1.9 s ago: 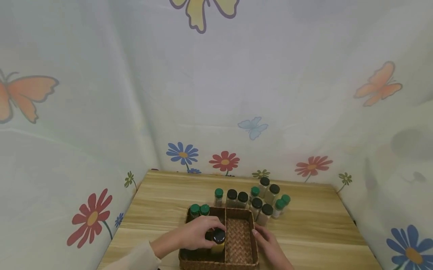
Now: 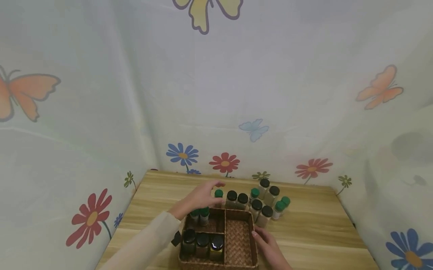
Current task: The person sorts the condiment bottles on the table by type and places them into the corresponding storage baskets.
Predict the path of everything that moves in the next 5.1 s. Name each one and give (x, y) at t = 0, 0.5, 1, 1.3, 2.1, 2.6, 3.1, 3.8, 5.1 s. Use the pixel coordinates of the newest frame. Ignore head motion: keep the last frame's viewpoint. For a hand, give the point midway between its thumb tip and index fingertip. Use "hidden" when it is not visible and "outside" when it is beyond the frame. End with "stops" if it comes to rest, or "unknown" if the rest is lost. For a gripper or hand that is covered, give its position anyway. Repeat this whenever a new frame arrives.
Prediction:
small green-capped spice bottle: (219, 198) (219, 198) (218, 199) (218, 197) (219, 214) (216, 217) stops
left hand: (222, 190) (219, 189) (217, 194) (217, 190) (219, 209) (215, 210) (215, 209) (190, 198) (183, 219)

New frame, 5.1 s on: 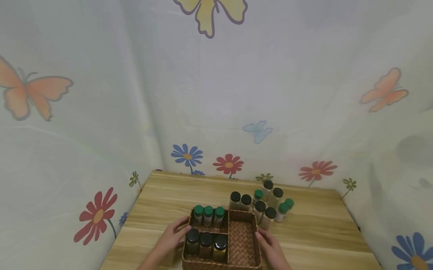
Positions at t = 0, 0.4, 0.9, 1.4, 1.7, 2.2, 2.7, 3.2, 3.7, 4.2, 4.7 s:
tall black-capped spice bottle: (268, 218) (268, 218) (268, 218) (268, 218) (268, 218) (269, 219) (272, 219) (243, 218) (236, 219) stops
right hand: (252, 227) (256, 231) (272, 220) (266, 214) (266, 214) (267, 214) (267, 213) (238, 213) (232, 213) (231, 216) (231, 216)

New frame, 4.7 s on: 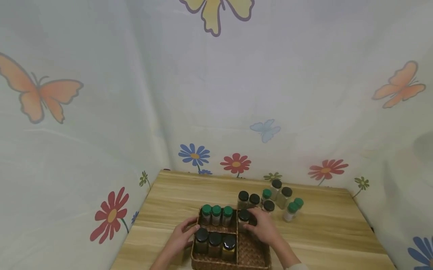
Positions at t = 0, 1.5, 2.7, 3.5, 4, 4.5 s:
right hand: (240, 216) (241, 217) (264, 204) (263, 205) (267, 203) (258, 202)

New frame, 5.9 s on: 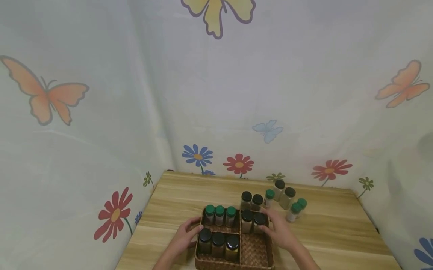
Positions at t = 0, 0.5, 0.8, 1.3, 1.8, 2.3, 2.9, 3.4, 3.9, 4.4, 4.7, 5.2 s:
right hand: (254, 216) (254, 214) (254, 214) (252, 214) (253, 215) (253, 214) (254, 213) (260, 212) (285, 202) (290, 204) (288, 206) (285, 210)

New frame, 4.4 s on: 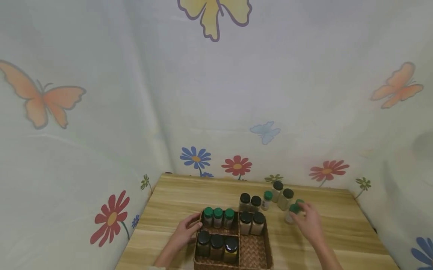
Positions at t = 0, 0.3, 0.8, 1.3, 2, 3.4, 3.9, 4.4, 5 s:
small green-capped spice bottle: (292, 213) (291, 214) (289, 218) (285, 213) (233, 212) (206, 226) stops
right hand: (288, 205) (286, 207) (284, 211) (280, 206) (230, 206) (201, 222) (223, 208) (271, 196) (291, 201)

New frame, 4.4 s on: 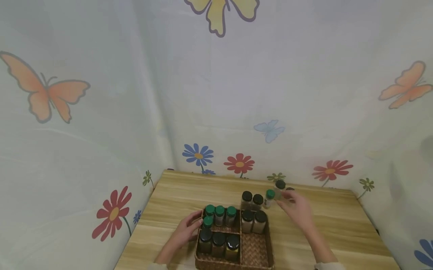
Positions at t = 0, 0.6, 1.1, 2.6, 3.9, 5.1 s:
small green-capped spice bottle: (300, 207) (300, 207) (300, 209) (225, 221) (219, 224) (219, 224)
right hand: (274, 195) (294, 200) (294, 202) (219, 215) (254, 189) (265, 188)

